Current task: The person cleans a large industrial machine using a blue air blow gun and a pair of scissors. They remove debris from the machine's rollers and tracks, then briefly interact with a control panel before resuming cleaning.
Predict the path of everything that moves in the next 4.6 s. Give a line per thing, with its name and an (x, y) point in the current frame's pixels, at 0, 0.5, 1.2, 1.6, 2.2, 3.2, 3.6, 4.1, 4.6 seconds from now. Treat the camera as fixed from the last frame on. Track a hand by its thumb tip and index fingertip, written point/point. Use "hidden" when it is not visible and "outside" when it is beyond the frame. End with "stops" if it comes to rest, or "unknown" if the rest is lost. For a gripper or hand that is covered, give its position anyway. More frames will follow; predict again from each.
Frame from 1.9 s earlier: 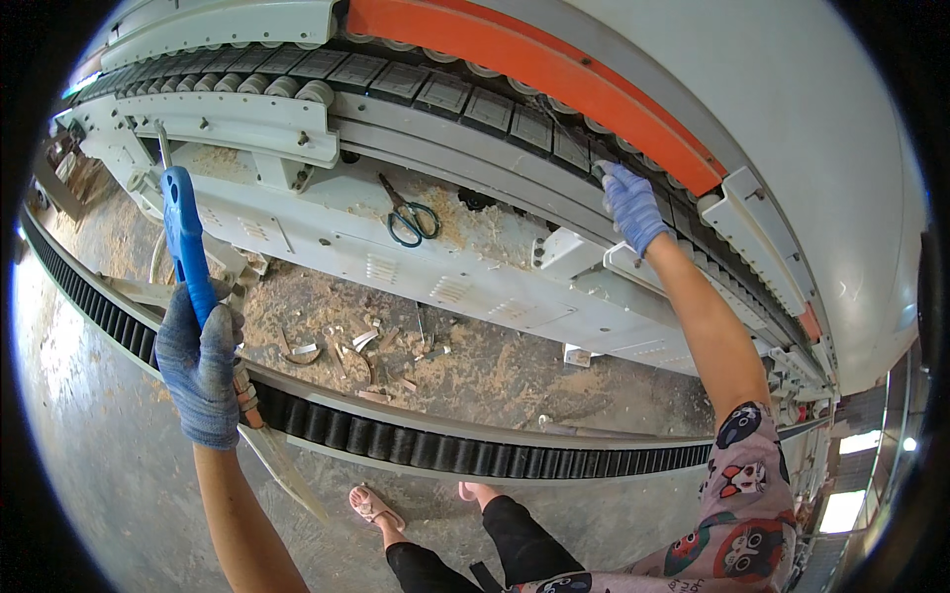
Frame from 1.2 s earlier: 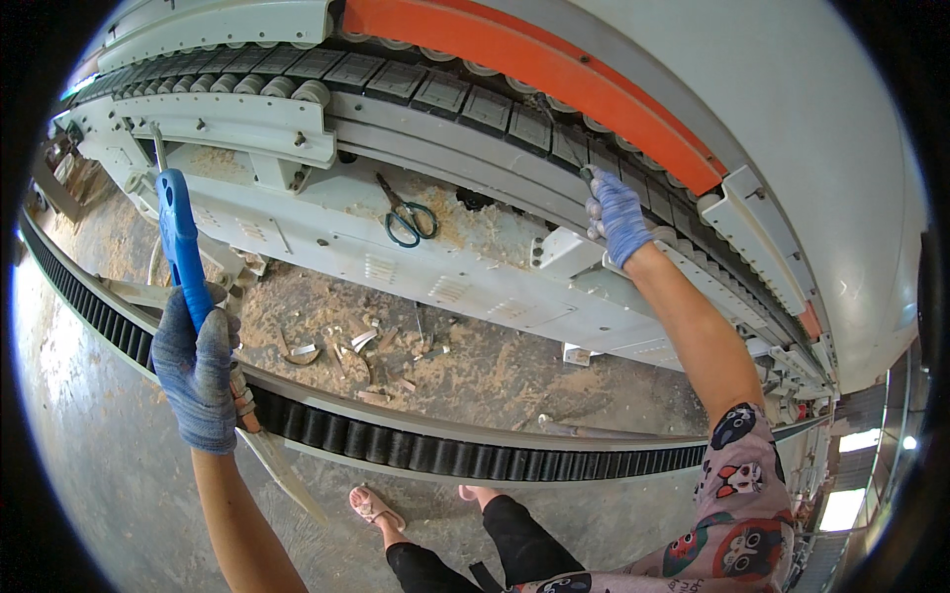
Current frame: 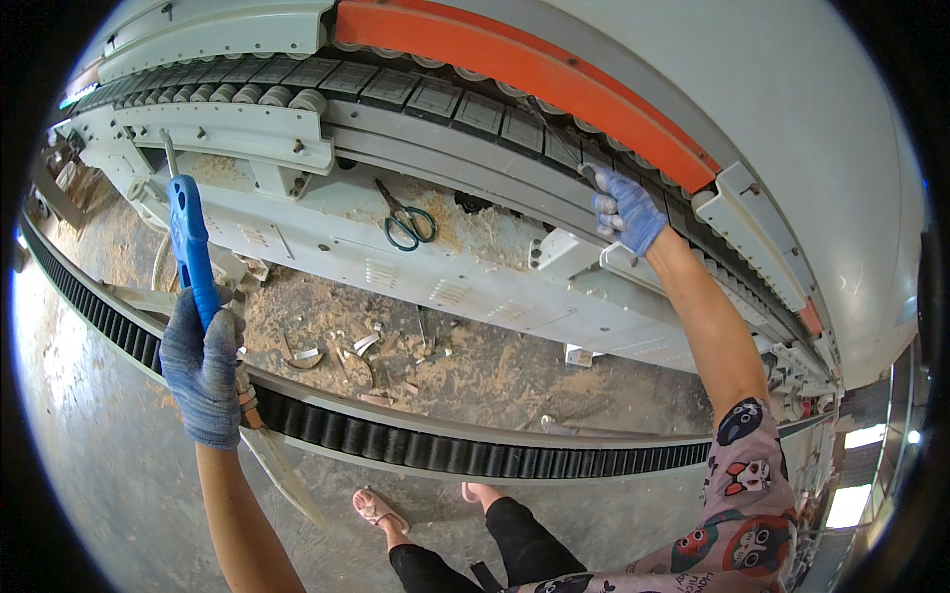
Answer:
blue air blow gun: (192, 251) (195, 251) (197, 251) (187, 250) (175, 257) (192, 253) (186, 261) (186, 265) (174, 276)
green and black screwdriver: (577, 163) (573, 173) (540, 166) (568, 171) (545, 157) (554, 170) stops
left hand: (221, 312)/(219, 287) (222, 315)/(219, 288) (225, 310)/(224, 289) (216, 312)/(214, 288) (203, 321)/(193, 288) (217, 310)/(220, 292) (212, 319)/(216, 300) (210, 321)/(206, 293) (202, 336)/(194, 305)
right hand: (599, 171)/(596, 179) (582, 179)/(572, 190) (543, 180)/(534, 194) (574, 194)/(580, 175) (557, 164)/(550, 171) (555, 182)/(553, 193) (546, 183)/(540, 189) (553, 202)/(551, 190) (551, 193)/(560, 175)

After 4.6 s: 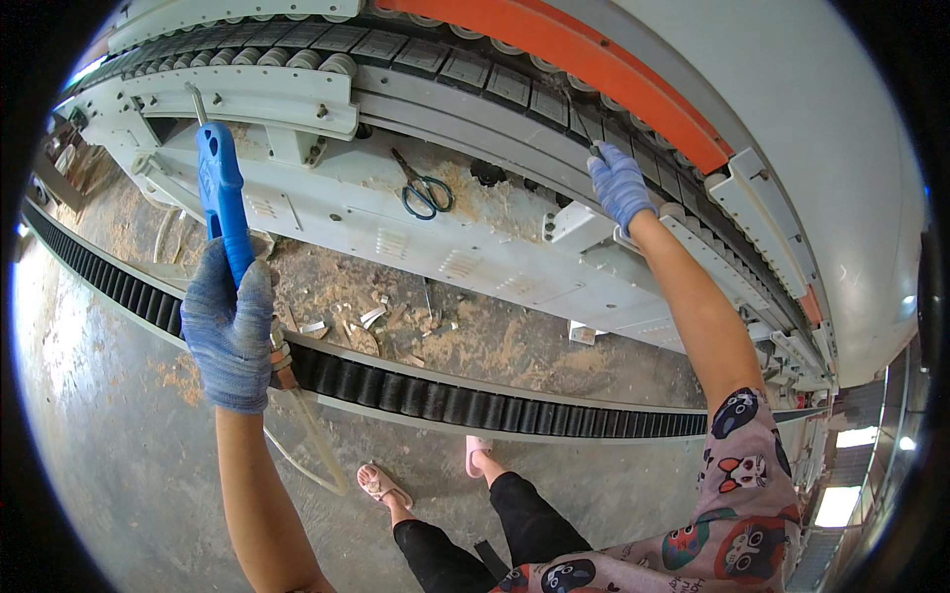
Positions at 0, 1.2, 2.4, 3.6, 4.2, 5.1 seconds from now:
blue air blow gun: (227, 203) (227, 196) (215, 195) (232, 186) (253, 178) (234, 180)
green and black screwdriver: (589, 141) (589, 133) (607, 127) (617, 130) (628, 134) (638, 131)
left hand: (258, 267)/(244, 238) (258, 262)/(240, 234) (241, 258)/(235, 233) (265, 256)/(251, 225) (287, 246)/(280, 227) (267, 247)/(259, 223)
right hand: (591, 160)/(597, 145) (592, 151)/(594, 145) (620, 147)/(620, 127) (636, 148)/(628, 130) (656, 160)/(640, 133) (649, 157)/(648, 134)

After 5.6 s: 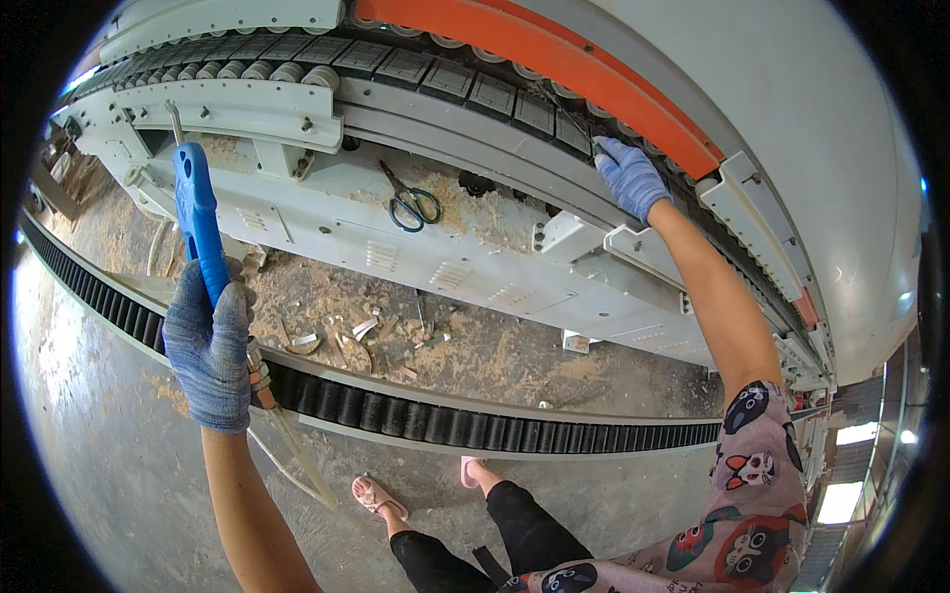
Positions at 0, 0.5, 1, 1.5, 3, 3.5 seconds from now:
right hand: (598, 157)/(596, 138) (613, 165)/(611, 144) (603, 166)/(601, 141) (587, 160)/(589, 142) (587, 158)/(582, 149) (593, 160)/(585, 155)

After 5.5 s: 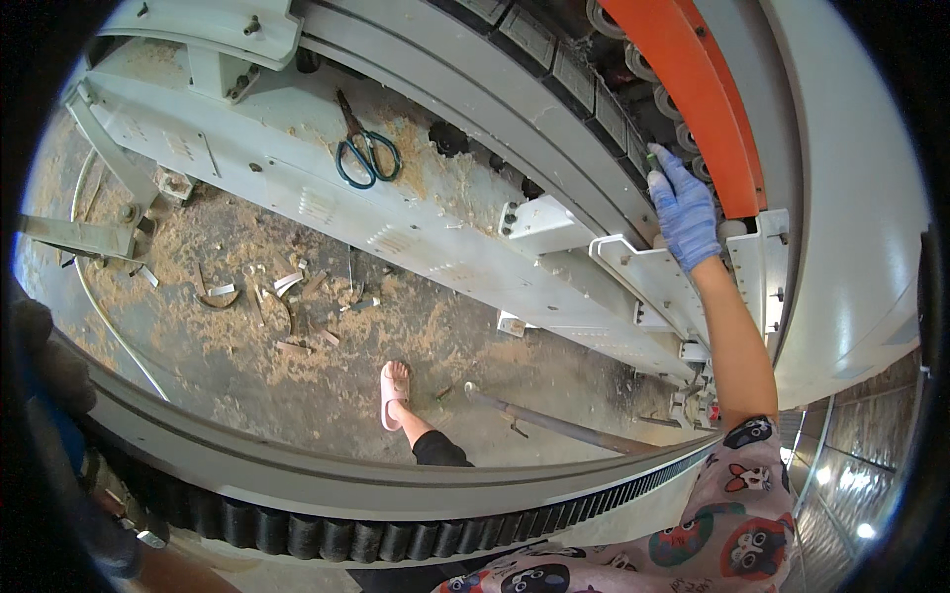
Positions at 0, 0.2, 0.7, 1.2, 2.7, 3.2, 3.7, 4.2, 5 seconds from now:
green and black screwdriver: (647, 153) (642, 152) (680, 132) (694, 139) (462, 165) stops
teal-handled scissors: (359, 142) (359, 142) (359, 142) (359, 142) (356, 133) (345, 193) (393, 203) (365, 179) (331, 202)
right hand: (654, 172)/(654, 144) (648, 176)/(650, 150) (676, 161)/(675, 136) (687, 170)/(680, 149) (372, 164)/(380, 133) (362, 240)/(368, 163) (348, 337)/(398, 173) (299, 338)/(370, 124) unknown

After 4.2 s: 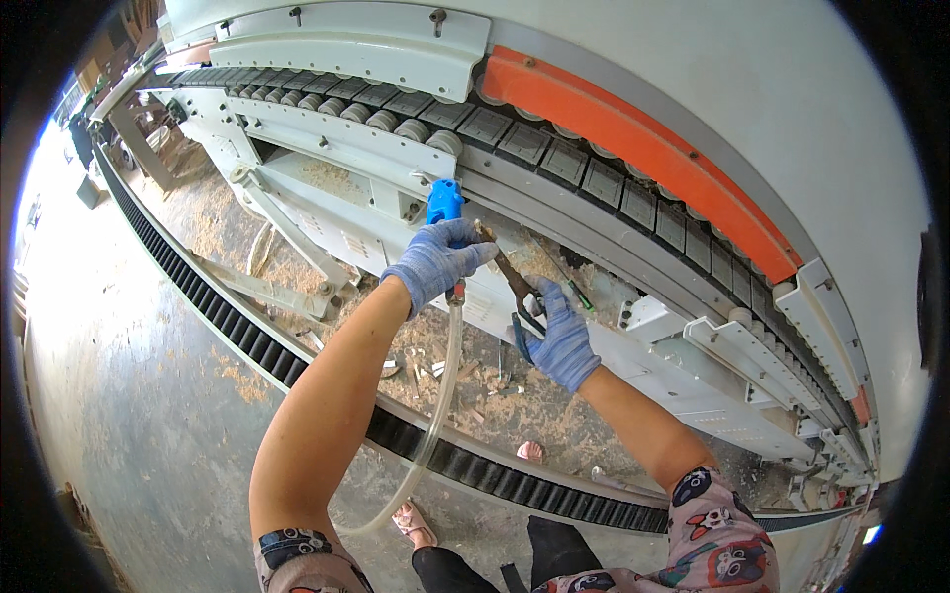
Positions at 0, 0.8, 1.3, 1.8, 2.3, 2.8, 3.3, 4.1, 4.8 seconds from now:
blue air blow gun: (445, 211) (445, 213) (385, 210) (406, 202) (321, 196) (414, 202) (411, 214) (409, 216) (456, 227)
teal-handled scissors: (521, 292) (512, 302) (460, 295) (478, 292) (485, 350) (556, 306) (537, 306) (539, 302) (615, 298)
left hand: (499, 250)/(489, 244) (490, 232)/(482, 237) (441, 211)/(438, 223) (442, 199)/(449, 219) (366, 184)/(374, 201) (469, 219)/(461, 228) (465, 258)/(452, 260) (460, 266)/(446, 266) (510, 261)/(495, 261)
right hand: (509, 329)/(525, 286) (556, 294)/(481, 312) (498, 289)/(447, 305) (535, 288)/(463, 304) (496, 363)/(467, 350) (554, 339)/(574, 290) (548, 332)/(551, 282) (559, 327)/(552, 281) (627, 321)/(625, 275)

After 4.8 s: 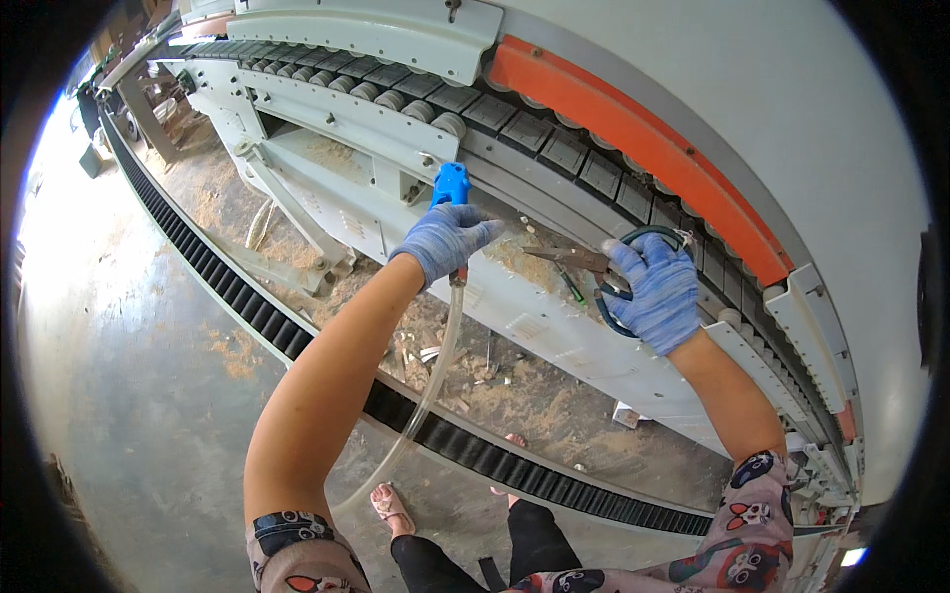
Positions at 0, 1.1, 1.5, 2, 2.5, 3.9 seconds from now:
blue air blow gun: (451, 193) (418, 204) (367, 193) (445, 206) (433, 203) (428, 212)
teal-handled scissors: (598, 264) (538, 245) (559, 264) (572, 266) (570, 275) (628, 231)
left hand: (500, 226)/(486, 229) (464, 230)/(452, 235) (420, 226)/(405, 222) (497, 242)/(484, 242) (474, 243)/(463, 244) (460, 252)/(458, 248)
right hand: (609, 292)/(609, 246) (564, 259)/(544, 231) (585, 286)/(574, 247) (586, 292)/(586, 251) (579, 296)/(586, 256) (615, 225)/(635, 212)

